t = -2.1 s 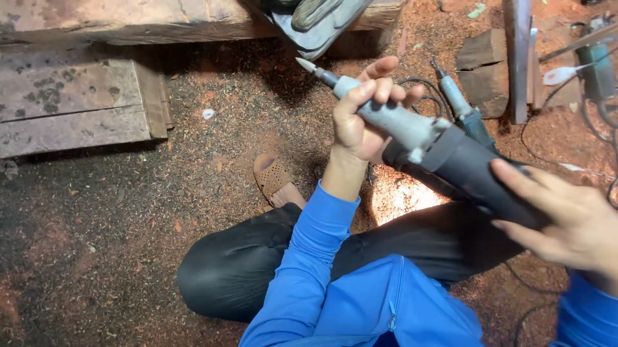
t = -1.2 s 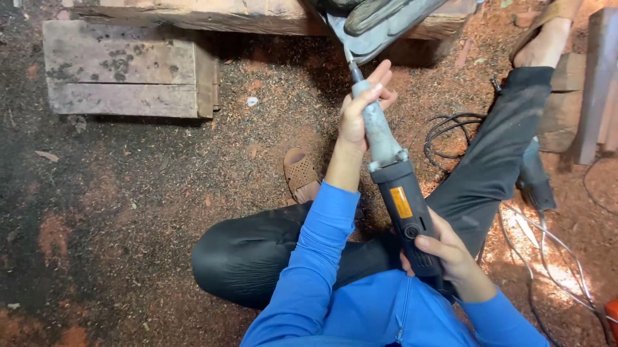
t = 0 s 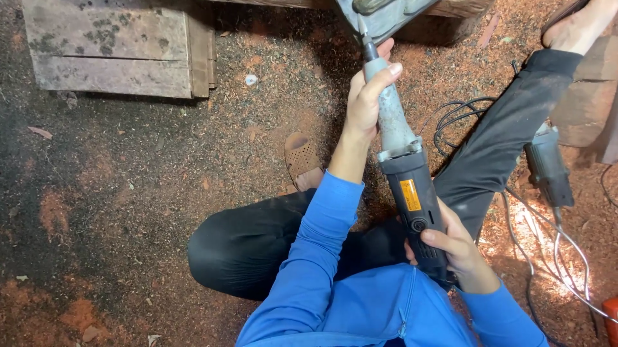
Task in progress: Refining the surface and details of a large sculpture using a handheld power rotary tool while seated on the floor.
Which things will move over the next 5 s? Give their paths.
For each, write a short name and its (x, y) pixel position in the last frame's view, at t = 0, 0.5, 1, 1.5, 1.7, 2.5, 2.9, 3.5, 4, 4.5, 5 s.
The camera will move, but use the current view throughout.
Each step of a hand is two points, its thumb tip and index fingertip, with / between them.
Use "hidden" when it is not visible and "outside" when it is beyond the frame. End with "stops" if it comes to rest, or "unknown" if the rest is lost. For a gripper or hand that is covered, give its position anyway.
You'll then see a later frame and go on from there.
black and silver rotary grinder with yellow label: (402, 159) (428, 154) (401, 149) (388, 148) (386, 149) (391, 152) (412, 154) (467, 141) (471, 133) (468, 135) (450, 142)
left hand: (398, 68)/(393, 41) (408, 61)/(408, 34) (392, 57)/(401, 34) (385, 56)/(385, 57) (386, 56)/(395, 52) (388, 65)/(401, 48) (407, 66)/(404, 37) (428, 60)/(421, 28) (432, 52)/(425, 22) (432, 58)/(419, 29) (425, 62)/(427, 50)
right hand: (421, 234)/(407, 198) (458, 228)/(449, 191) (418, 229)/(414, 192) (401, 225)/(401, 194) (396, 226)/(396, 195) (402, 227)/(401, 191) (427, 229)/(424, 190) (510, 207)/(510, 161) (515, 198)/(515, 155) (507, 198)/(504, 157) (482, 202)/(483, 161)

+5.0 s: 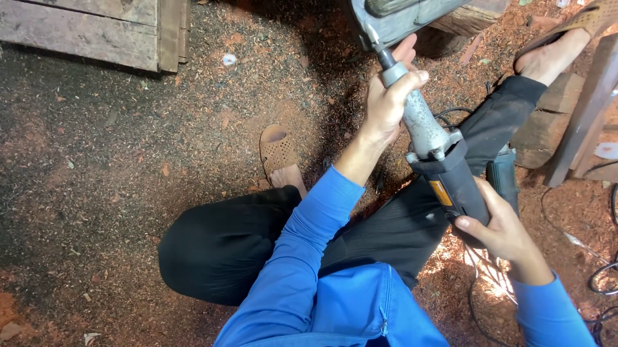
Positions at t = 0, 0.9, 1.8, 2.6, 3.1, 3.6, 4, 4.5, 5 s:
black and silver rotary grinder with yellow label: (436, 158) (418, 164) (351, 164) (341, 158) (342, 160) (341, 157) (350, 152) stops
left hand: (425, 76)/(427, 63) (416, 85)/(412, 87) (340, 84)/(347, 66) (377, 68)/(380, 63) (379, 79)/(387, 56) (362, 67)/(355, 67) (368, 65)/(385, 58) (369, 67)/(386, 60) (365, 71)/(388, 61)
right hand: (458, 218)/(460, 178) (432, 220)/(434, 182) (385, 242)/(364, 187) (333, 243)/(328, 216) (329, 245)/(324, 221) (340, 240)/(338, 213) (346, 231)/(346, 203) (339, 229)/(343, 198) (337, 227)/(343, 186)

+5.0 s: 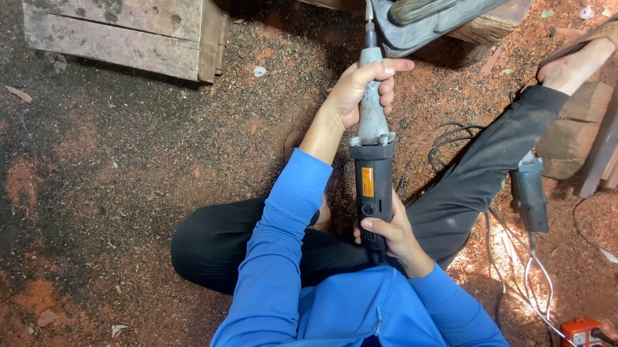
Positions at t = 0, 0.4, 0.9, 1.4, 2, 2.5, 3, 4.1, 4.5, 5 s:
black and silver rotary grinder with yellow label: (373, 149) (372, 150) (370, 150) (351, 146) (352, 147) (350, 143) (350, 143) (371, 156) (378, 151) (380, 152)
left hand: (391, 74)/(413, 66) (390, 74)/(412, 66) (389, 76)/(412, 66) (376, 66)/(406, 55) (378, 67)/(408, 54) (376, 65)/(407, 54) (378, 66)/(408, 54) (383, 80)/(410, 53) (390, 71)/(415, 52) (394, 70)/(416, 50)
right hand: (361, 221)/(367, 183) (361, 221)/(367, 188) (359, 222)/(365, 187) (329, 219)/(342, 184) (330, 218)/(341, 186) (327, 217)/(339, 186) (327, 217)/(340, 183) (358, 227)/(370, 189) (366, 227)/(375, 193) (369, 230)/(375, 196)

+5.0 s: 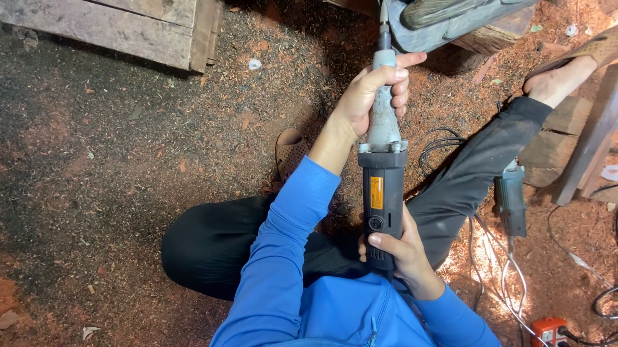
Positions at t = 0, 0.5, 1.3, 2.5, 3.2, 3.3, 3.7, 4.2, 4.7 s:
black and silver rotary grinder with yellow label: (383, 157) (382, 157) (393, 169) (419, 169) (448, 175) (453, 173) (453, 166) (454, 166) (438, 183)
left hand: (404, 76)/(424, 56) (402, 77)/(426, 57) (402, 91)/(424, 57) (424, 94)/(435, 55) (443, 95)/(454, 88) (442, 89)/(449, 61) (441, 84)/(443, 47) (442, 87)/(442, 45) (441, 108)/(435, 65)
right hand: (369, 236)/(375, 201) (370, 236)/(376, 200) (386, 245)/(392, 206) (421, 248)/(424, 208) (455, 250)/(469, 200) (461, 251)/(479, 196) (460, 245)/(479, 192) (461, 247)/(481, 194) (435, 255)/(456, 208)

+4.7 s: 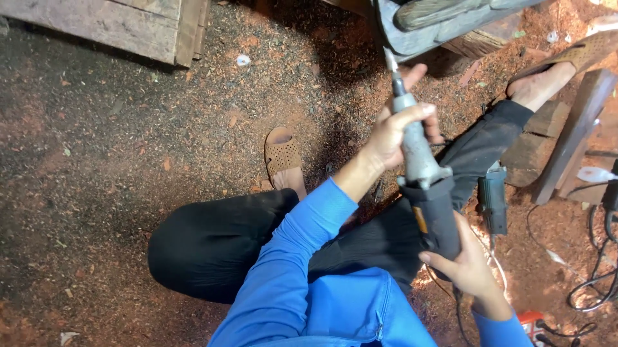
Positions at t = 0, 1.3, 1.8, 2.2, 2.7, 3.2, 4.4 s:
black and silver rotary grinder with yellow label: (426, 184) (406, 184) (399, 177) (408, 183) (394, 175) (390, 175) (411, 185)
left hand: (430, 110)/(424, 67) (424, 118)/(421, 72) (412, 113)/(408, 73) (427, 120)/(427, 85) (406, 109)/(412, 66) (415, 101)/(413, 98) (436, 123)/(438, 92)
right hand: (422, 254)/(442, 208) (392, 244)/(413, 204) (391, 238)/(410, 196) (393, 240)/(414, 198) (384, 237)/(408, 194) (371, 239)/(399, 195) (391, 241)/(414, 201)

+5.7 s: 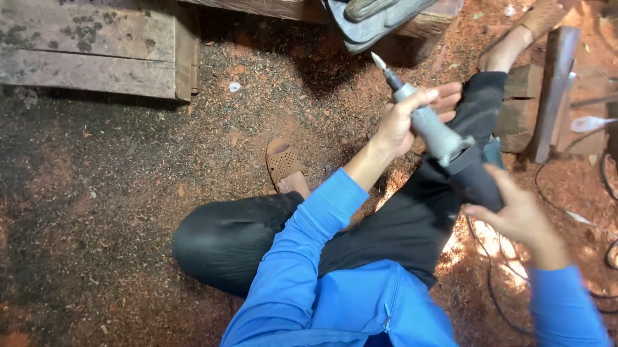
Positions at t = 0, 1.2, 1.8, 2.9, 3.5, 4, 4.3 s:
black and silver rotary grinder with yellow label: (457, 158) (409, 129) (415, 122) (423, 117) (429, 110) (434, 104) (447, 108)
left hand: (436, 92)/(453, 87) (403, 82)/(402, 75) (419, 76)/(418, 69) (435, 69)/(433, 58) (444, 61)/(441, 53) (450, 55)/(447, 49) (465, 57)/(462, 53)
right hand: (467, 211)/(483, 165) (408, 164)/(414, 140) (411, 160)/(417, 138) (414, 150)/(420, 133) (419, 140)/(425, 126) (423, 136)/(429, 120) (435, 141)/(441, 125)

